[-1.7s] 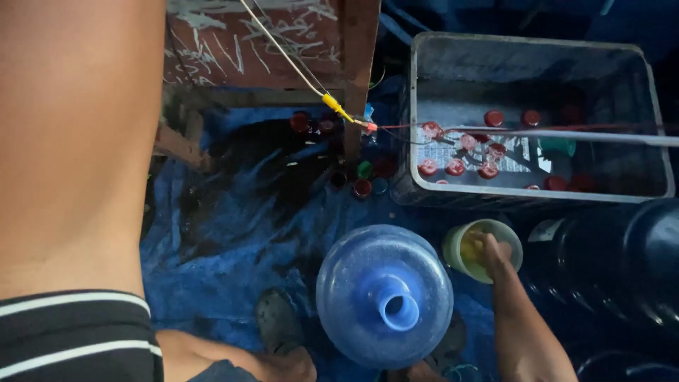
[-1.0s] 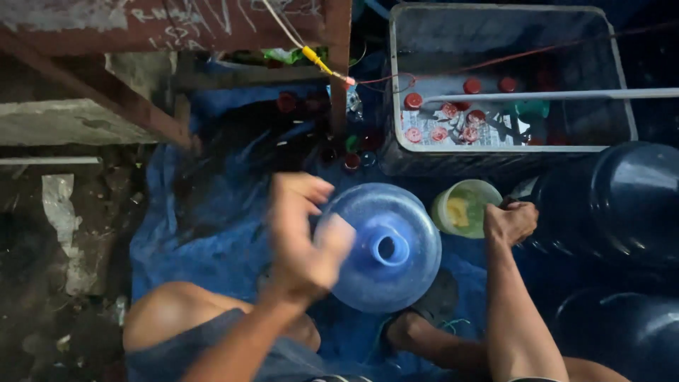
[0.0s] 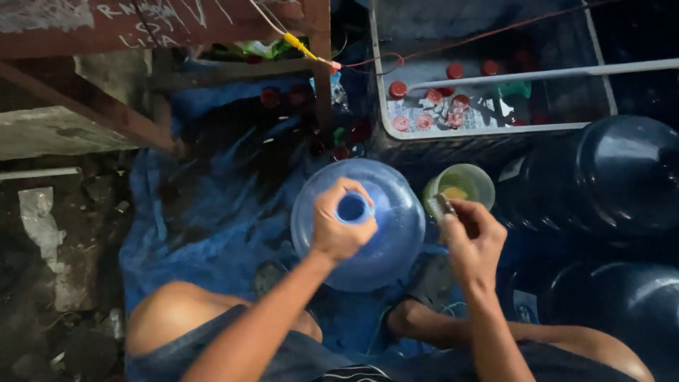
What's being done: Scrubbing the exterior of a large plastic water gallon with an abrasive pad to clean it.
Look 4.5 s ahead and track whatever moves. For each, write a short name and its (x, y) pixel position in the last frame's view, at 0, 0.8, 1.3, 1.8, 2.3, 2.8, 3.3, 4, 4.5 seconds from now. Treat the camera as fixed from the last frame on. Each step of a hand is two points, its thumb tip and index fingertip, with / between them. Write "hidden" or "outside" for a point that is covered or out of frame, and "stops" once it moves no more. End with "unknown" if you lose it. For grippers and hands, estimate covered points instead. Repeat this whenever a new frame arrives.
translucent blue water gallon: (359, 225) (354, 234) (356, 230) (348, 232) (351, 215) (355, 226) (346, 226) (341, 220) (344, 231)
small dark abrasive pad: (441, 207) (390, 203) (370, 240) (458, 194) (444, 193) (388, 216) (412, 208) (366, 251) (391, 201)
left hand: (372, 216)/(368, 203) (358, 207)/(357, 200) (361, 209)/(361, 203) (343, 223)/(346, 201) (351, 175)/(335, 173) (372, 198)/(371, 195) (349, 195)/(349, 188) (329, 184)/(325, 175) (354, 212)/(355, 203)
right hand: (447, 213)/(446, 197) (402, 224)/(384, 205) (394, 257)/(365, 235) (462, 199)/(460, 192) (453, 205)/(454, 185) (403, 246)/(386, 216) (413, 235)/(416, 214) (375, 269)/(372, 249) (403, 234)/(383, 208)

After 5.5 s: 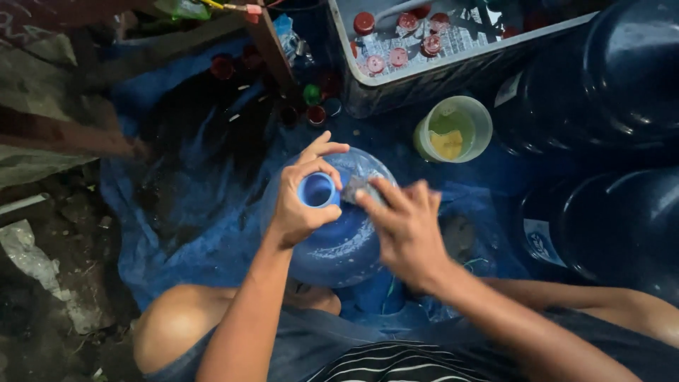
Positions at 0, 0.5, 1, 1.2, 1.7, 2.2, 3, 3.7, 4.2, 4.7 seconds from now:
translucent blue water gallon: (331, 216) (330, 214) (323, 205) (327, 207) (328, 212) (324, 212) (315, 207) (319, 196) (323, 207) (327, 207)
small dark abrasive pad: (358, 191) (394, 172) (369, 239) (395, 188) (344, 222) (386, 190) (377, 214) (382, 177) (374, 183) (351, 232)
left hand: (340, 211)/(338, 194) (337, 210)/(337, 191) (316, 195)/(310, 176) (320, 199)/(318, 180) (323, 211)/(324, 190) (318, 208)/(319, 188) (296, 191)/(292, 169) (298, 160)/(283, 143) (304, 174)/(290, 157) (300, 188)/(286, 166)
right hand: (383, 212)/(361, 186) (401, 207)/(393, 180) (388, 258)/(374, 241) (397, 223)/(392, 198) (374, 244)/(350, 224) (390, 224)/(386, 201) (369, 240)/(381, 217) (380, 205)/(386, 183) (382, 214)/(379, 192) (382, 239)/(363, 223)

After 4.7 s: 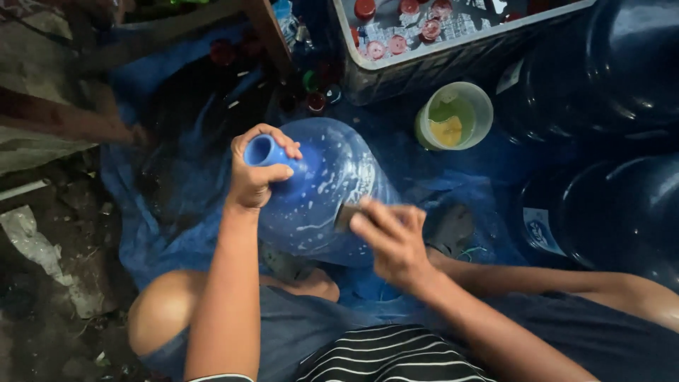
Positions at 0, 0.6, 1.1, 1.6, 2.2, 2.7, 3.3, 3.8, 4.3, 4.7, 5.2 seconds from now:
translucent blue water gallon: (324, 191) (322, 195) (322, 200) (323, 199) (320, 200) (322, 208) (330, 211) (352, 205) (341, 158) (329, 157) (321, 164)
small dark abrasive pad: (348, 216) (329, 222) (377, 169) (335, 244) (386, 168) (352, 193) (370, 169) (477, 121) (445, 120) (387, 129) (339, 188)
left hand: (297, 172)/(283, 150) (298, 179)/(285, 156) (300, 186)/(291, 163) (302, 185)/(294, 161) (302, 192)/(293, 165) (314, 192)/(307, 168) (322, 208)/(321, 182) (358, 220)/(362, 198) (325, 161)/(301, 129) (297, 127)/(273, 119) (288, 132)/(273, 121)
right hand: (380, 224)/(360, 207) (367, 232)/(340, 224) (388, 202)/(375, 179) (365, 258)/(343, 250) (386, 195)/(394, 168) (379, 225)/(350, 209) (401, 205)/(360, 182) (481, 142)/(471, 116) (450, 132)/(456, 124) (411, 150)/(400, 121) (367, 203)/(344, 183)

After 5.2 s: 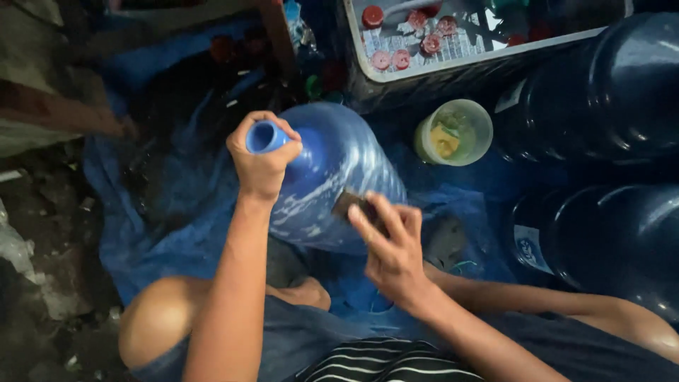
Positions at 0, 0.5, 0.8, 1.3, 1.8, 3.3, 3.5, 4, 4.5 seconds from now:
translucent blue water gallon: (331, 178) (330, 186) (332, 195) (331, 201) (336, 205) (325, 207) (324, 209) (329, 218) (340, 216)
small dark abrasive pad: (351, 206) (388, 159) (374, 153) (331, 214) (367, 169) (374, 197) (373, 198) (383, 187) (360, 221)
left hand: (299, 144)/(286, 132) (304, 156)/(293, 141) (314, 165)/(301, 150) (336, 172)/(317, 161) (346, 178)/(322, 167) (314, 183)/(306, 164) (311, 187)/(301, 164) (340, 176)/(327, 168) (352, 215)/(338, 196)
right hand: (378, 222)/(358, 202) (398, 195)/(388, 168) (393, 190)/(373, 168) (378, 226)/(329, 207) (395, 206)/(355, 178) (394, 228)/(376, 207) (398, 225)/(379, 203) (400, 224)/(382, 199) (396, 231)/(362, 213)

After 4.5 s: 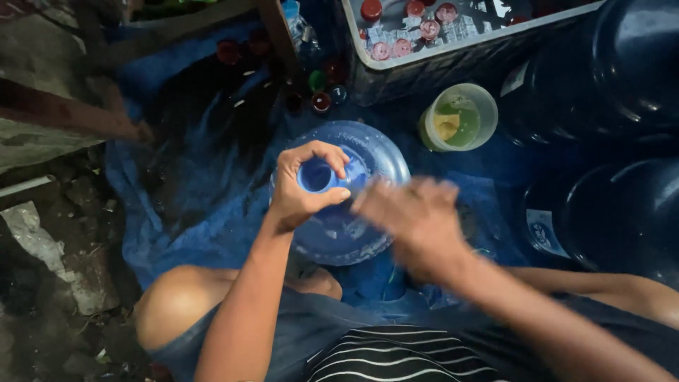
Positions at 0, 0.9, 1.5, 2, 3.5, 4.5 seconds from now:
translucent blue water gallon: (341, 193) (342, 197) (340, 190) (362, 159) (355, 175) (354, 195)
small dark abrasive pad: (362, 198) (364, 207) (480, 107) (463, 114) (354, 202) (395, 148)
left hand: (353, 191)/(338, 174) (358, 203)/(344, 184) (346, 199)/(335, 181) (338, 143)/(315, 104) (311, 136)/(301, 127) (331, 166)/(318, 149)
right hand: (398, 207)/(363, 190) (408, 229)/(364, 204) (488, 136)/(469, 113) (464, 122)/(468, 119) (390, 224)/(363, 200) (413, 179)/(390, 151)

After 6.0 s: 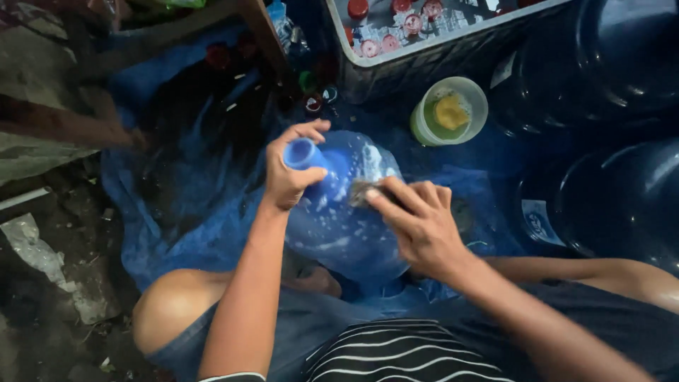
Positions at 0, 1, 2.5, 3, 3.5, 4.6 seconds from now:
translucent blue water gallon: (342, 204) (337, 198) (344, 198) (360, 211) (351, 199) (376, 184)
small dark abrasive pad: (364, 193) (347, 208) (401, 170) (376, 157) (366, 162) (386, 180)
left hand: (327, 171)/(322, 139) (299, 152)/(285, 137) (321, 184)/(308, 157) (367, 200)/(366, 176) (347, 187)/(346, 162) (388, 152)/(344, 148)
right hand: (397, 211)/(370, 187) (362, 224)/(359, 208) (411, 196)/(403, 172) (391, 180)/(364, 152) (398, 192)/(362, 157) (401, 216)/(387, 182)

